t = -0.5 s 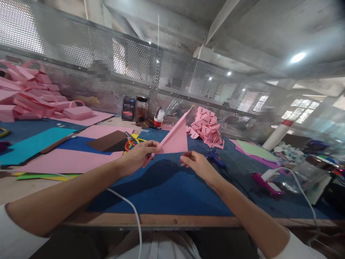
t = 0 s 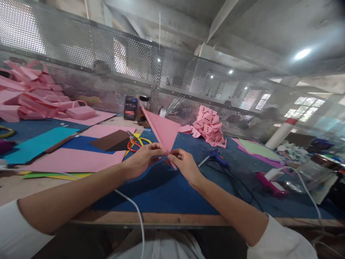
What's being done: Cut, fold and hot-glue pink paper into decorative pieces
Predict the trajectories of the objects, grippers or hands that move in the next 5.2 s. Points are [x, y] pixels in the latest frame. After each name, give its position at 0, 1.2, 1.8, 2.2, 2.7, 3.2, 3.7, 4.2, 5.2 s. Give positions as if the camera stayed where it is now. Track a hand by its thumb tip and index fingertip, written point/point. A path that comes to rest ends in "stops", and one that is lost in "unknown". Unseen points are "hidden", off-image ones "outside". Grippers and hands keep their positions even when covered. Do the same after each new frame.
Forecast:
folded pink paper triangle: [164, 132] [172, 169] [172, 169] [172, 168] [172, 168] [172, 167] [172, 167] stops
left hand: [168, 152]/[167, 151] [157, 173]/[160, 175] [156, 176]/[160, 177] [161, 180]/[167, 176] [162, 183]/[168, 176] [166, 185]/[167, 179] [166, 185]/[168, 180] unknown
right hand: [169, 155]/[169, 155] [188, 178]/[186, 179] [187, 181]/[183, 179] [185, 183]/[180, 178] [181, 183]/[177, 178] [178, 185]/[173, 177] [179, 183]/[177, 179] [185, 180]/[186, 182] [191, 175]/[192, 180]

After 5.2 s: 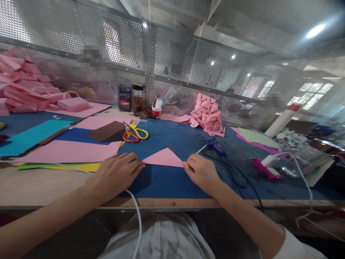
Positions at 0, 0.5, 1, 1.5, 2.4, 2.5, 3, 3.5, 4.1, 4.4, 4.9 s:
folded pink paper triangle: [165, 158] [166, 158] [164, 140] [174, 138] [171, 153] [168, 157] [167, 168] [166, 169] [166, 169] [166, 166] [164, 166]
left hand: [142, 166]/[141, 166] [142, 163]/[144, 163] [172, 151]/[174, 152] [171, 147]/[168, 151] [162, 149]/[161, 152] [160, 152]/[160, 154] [159, 157]/[160, 160] [165, 157]/[164, 162] [161, 158]/[159, 160] [158, 156]/[156, 157] [157, 156]/[152, 158]
right hand: [186, 163]/[188, 168] [183, 165]/[185, 166] [181, 154]/[182, 156] [185, 139]/[185, 143] [188, 141]/[181, 136] [181, 146]/[176, 143] [173, 156]/[172, 158] [173, 156]/[174, 160] [175, 156]/[181, 162] [178, 155]/[182, 160] [175, 162]/[177, 158]

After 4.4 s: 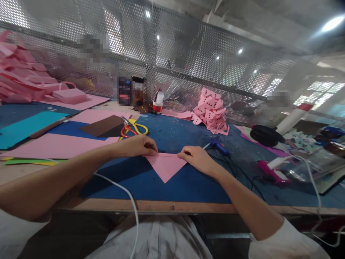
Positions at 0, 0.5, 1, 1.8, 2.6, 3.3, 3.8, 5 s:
left hand: [157, 154]/[156, 156] [156, 154]/[152, 156] [155, 153]/[157, 155] [158, 164]/[157, 161] [154, 169]/[164, 157] [153, 174]/[162, 166] [151, 175]/[161, 167] [151, 179]/[163, 167]
right hand: [179, 154]/[183, 159] [175, 162]/[178, 158] [167, 179]/[171, 168] [166, 173]/[170, 166] [168, 162]/[172, 162] [169, 169]/[167, 167] stops

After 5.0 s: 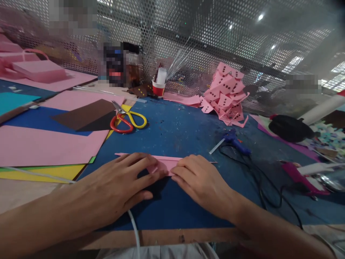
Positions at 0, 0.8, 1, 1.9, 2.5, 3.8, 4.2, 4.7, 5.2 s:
folded pink paper triangle: [167, 165] [166, 165] [166, 165] [166, 166] [169, 168] [177, 169] [177, 168] [176, 169] [174, 170]
left hand: [151, 193]/[167, 176] [151, 198]/[166, 174] [151, 198]/[166, 174] [153, 196]/[169, 177] [154, 200]/[167, 180] [163, 170]/[167, 170] [164, 171]/[167, 170] [160, 172]/[168, 170] [148, 176]/[165, 172]
right hand: [176, 179]/[174, 176] [180, 179]/[172, 176] [180, 179]/[173, 177] [172, 186]/[172, 181] [176, 189]/[176, 182] [190, 181]/[184, 179] stops

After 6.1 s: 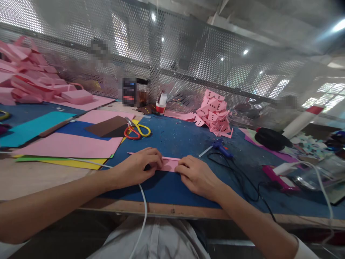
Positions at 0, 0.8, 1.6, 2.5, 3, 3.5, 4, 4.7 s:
folded pink paper triangle: [169, 165] [168, 164] [170, 165] [168, 162] [158, 127] [152, 112] [156, 115] [158, 122]
red and yellow scissors: [135, 129] [128, 128] hidden [183, 147] [187, 140] [182, 150] [179, 152] [179, 154]
left hand: [155, 166]/[162, 170] [160, 160]/[163, 161] [161, 159]/[164, 158] [158, 154]/[163, 154] [150, 129]/[150, 127] [144, 116]/[146, 117] [147, 118]/[149, 118] [151, 124]/[153, 123]
right hand: [182, 173]/[176, 173] [132, 133]/[138, 131] unknown

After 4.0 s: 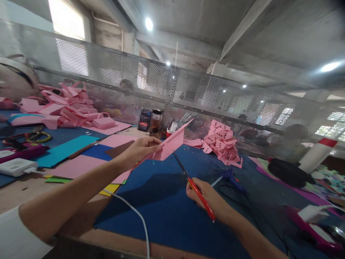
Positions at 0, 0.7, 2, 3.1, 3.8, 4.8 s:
folded pink paper triangle: [170, 145] [172, 151] stops
left hand: [164, 147]/[164, 147] [167, 152]/[168, 151] stops
right hand: [188, 190]/[191, 195] [187, 191]/[190, 196] [189, 193]/[191, 197] [189, 193]/[192, 198] [193, 194]/[193, 198] [189, 193]/[191, 198]

